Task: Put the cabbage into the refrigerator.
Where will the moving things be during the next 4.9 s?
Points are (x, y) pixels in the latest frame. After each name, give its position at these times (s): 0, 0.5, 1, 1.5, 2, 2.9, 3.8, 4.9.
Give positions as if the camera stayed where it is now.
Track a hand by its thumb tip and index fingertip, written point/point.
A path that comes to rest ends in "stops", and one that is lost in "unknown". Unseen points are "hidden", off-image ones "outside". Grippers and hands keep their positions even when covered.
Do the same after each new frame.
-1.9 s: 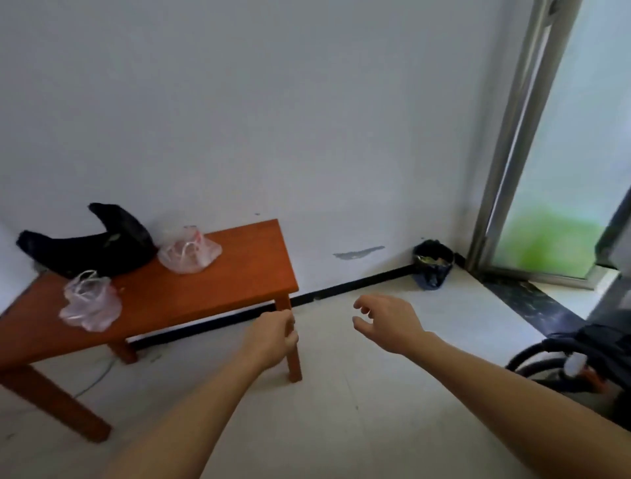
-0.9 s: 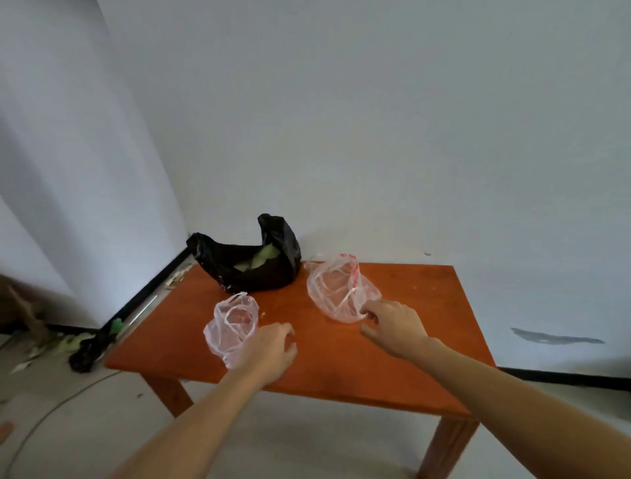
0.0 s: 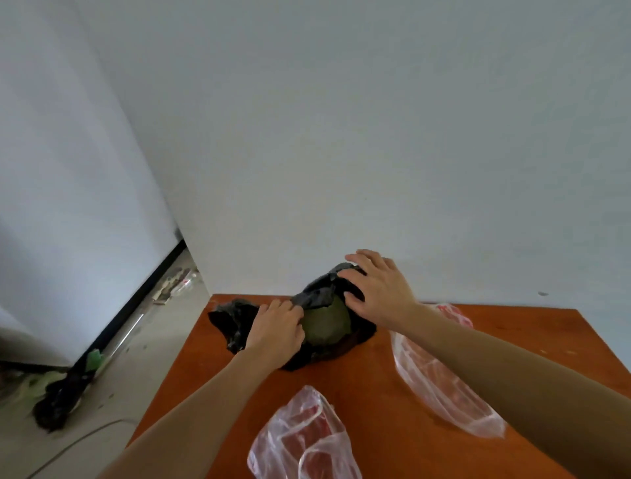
black plastic bag: (301, 321) (319, 322) (314, 356) (324, 360) (330, 339) (322, 341) (322, 341) hidden
green cabbage: (325, 322) (325, 322) (325, 322) (316, 311) (357, 360) (359, 403) (421, 471) hidden
left hand: (302, 319)/(301, 311) (302, 302)/(299, 284) (300, 298)/(302, 294) (293, 310)/(302, 291) (315, 324)/(317, 314) (376, 357)/(370, 352) (427, 429)/(437, 415) unknown
right hand: (347, 294)/(343, 278) (339, 296)/(337, 278) (359, 317)/(352, 310) (311, 300)/(317, 289) (362, 387)/(376, 358) (377, 399)/(390, 403) (442, 475)/(473, 468) unknown

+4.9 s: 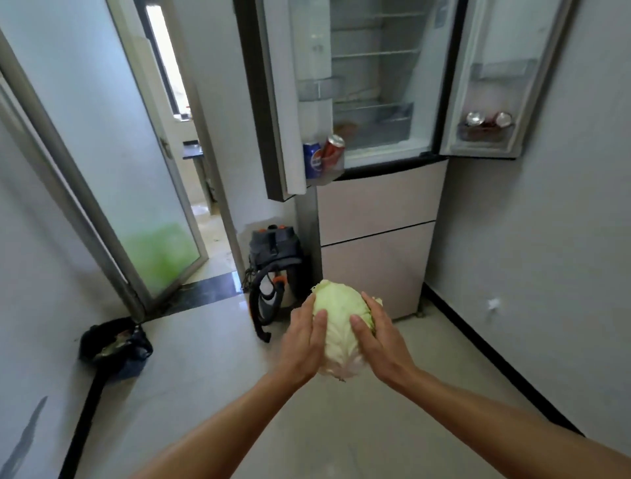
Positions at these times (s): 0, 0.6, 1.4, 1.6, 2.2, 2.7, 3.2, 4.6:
green cabbage: (341, 326) (432, 189) (409, 85) (399, 79) (377, 81) (375, 82) (378, 77) hidden
left hand: (325, 309)/(319, 289) (422, 176)/(414, 173) (399, 72)/(397, 70) (390, 67)/(388, 66) (372, 67)/(370, 72) (366, 67)/(361, 75) (364, 79)/(356, 80) (342, 259)/(330, 260)
right hand: (355, 316)/(361, 290) (441, 178)/(442, 177) (414, 73)/(418, 70) (405, 66)/(407, 65) (384, 68)/(385, 70) (378, 76)/(385, 71) (386, 86)/(390, 84) (351, 226)/(340, 223)

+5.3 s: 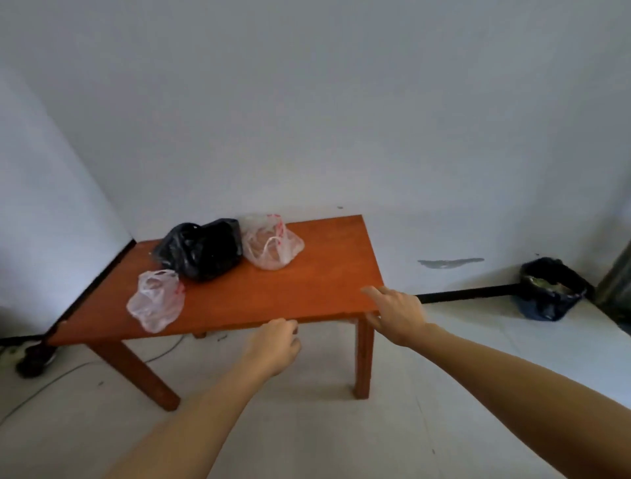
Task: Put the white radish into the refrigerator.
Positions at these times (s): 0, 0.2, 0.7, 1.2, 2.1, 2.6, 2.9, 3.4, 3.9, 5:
black plastic bag: (200, 249) (200, 249) (200, 249) (200, 249) (191, 250) (195, 255) (191, 257) (174, 278) (174, 275) (147, 251)
white radish: hidden hidden hidden hidden hidden hidden (165, 246) (164, 257) (157, 258) (155, 189)
left hand: (298, 334)/(294, 330) (245, 315)/(243, 313) (164, 268)/(164, 271) (177, 227)/(179, 222) (147, 247)/(158, 239) (166, 253)/(163, 245) (151, 251)/(152, 255) (144, 260)/(156, 249) (138, 262)/(149, 256) (135, 233)/(141, 231)
right hand: (364, 305)/(361, 283) (301, 276)/(297, 258) (215, 248)/(214, 238) (211, 225)/(213, 220) (183, 235)/(183, 231) (181, 243)/(186, 233) (176, 243)/(184, 237) (187, 251)/(193, 251) (152, 262)/(155, 252) (138, 191)/(156, 184)

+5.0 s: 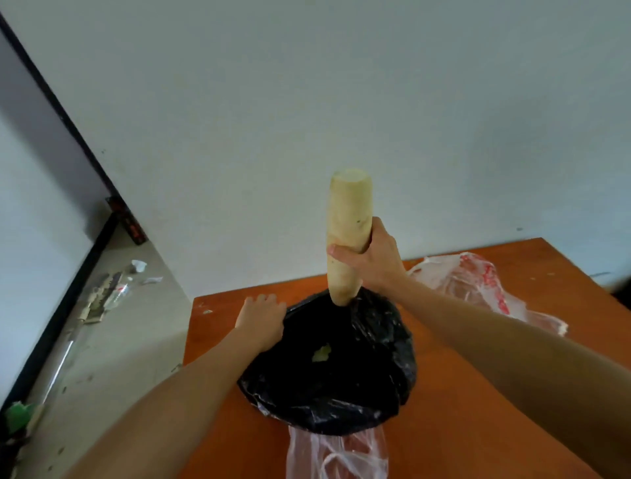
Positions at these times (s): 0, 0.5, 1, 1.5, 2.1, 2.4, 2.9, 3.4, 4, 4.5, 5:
black plastic bag: (330, 365) (389, 377) hidden hidden hidden hidden hidden hidden hidden hidden hidden
white radish: (349, 235) outside outside hidden hidden hidden hidden hidden hidden hidden hidden
left hand: (279, 318)/(279, 306) (535, 364)/(538, 336) outside unknown
right hand: (330, 247)/(356, 224) outside unknown

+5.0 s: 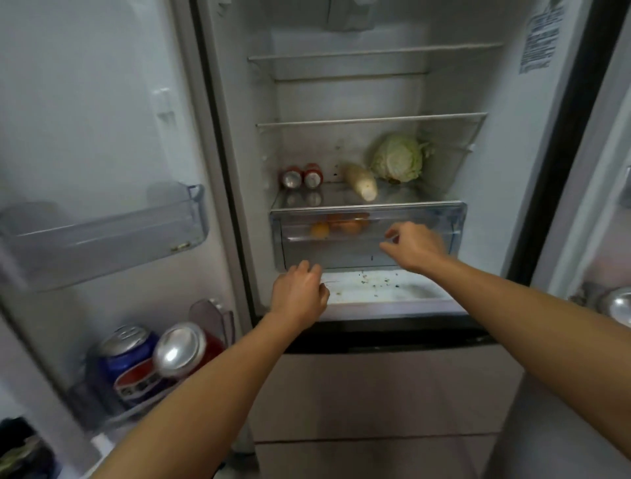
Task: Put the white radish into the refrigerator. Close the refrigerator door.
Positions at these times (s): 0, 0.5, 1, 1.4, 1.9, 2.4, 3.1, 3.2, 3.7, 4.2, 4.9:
refrigerator door with torn white paper and yellow notes: (104, 207) (104, 207) (104, 207) (165, 180) (298, 184) (278, 169) (279, 163) (277, 166) (336, 144) stops
refrigerator door with one wide yellow sheet: (596, 227) (596, 227) (596, 227) (596, 227) (596, 227) (596, 227) (596, 227) (596, 227) (596, 227) (596, 227) outside
left hand: (324, 282)/(317, 273) (238, 469)/(231, 457) outside outside/(9, 343) (251, 421)/(227, 341) (300, 299)/(289, 268) (312, 265)/(312, 234) (312, 264)/(311, 235) (396, 341)/(403, 317) outside (618, 388)/(622, 320)
right hand: (381, 242)/(386, 235) (286, 348)/(287, 329) (91, 455)/(136, 407) (187, 438)/(220, 392) (362, 353)/(356, 335) (389, 290)/(405, 246) (353, 263)/(364, 228) (354, 262)/(364, 228) (498, 301)/(503, 273) outside outside

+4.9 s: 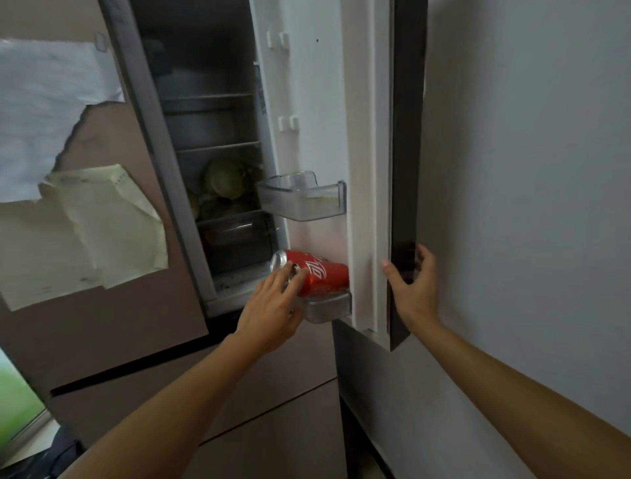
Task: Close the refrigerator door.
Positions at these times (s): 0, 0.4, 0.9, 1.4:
refrigerator door with one wide yellow sheet: (345, 173) (267, 185) (247, 173) (249, 180)
left hand: (307, 308)/(303, 267) (238, 308)/(233, 281) (214, 261)/(191, 225) (192, 257)/(178, 230)
right hand: (384, 262)/(416, 245) (316, 294)/(325, 271) (243, 270)/(238, 239) (232, 265)/(223, 240)

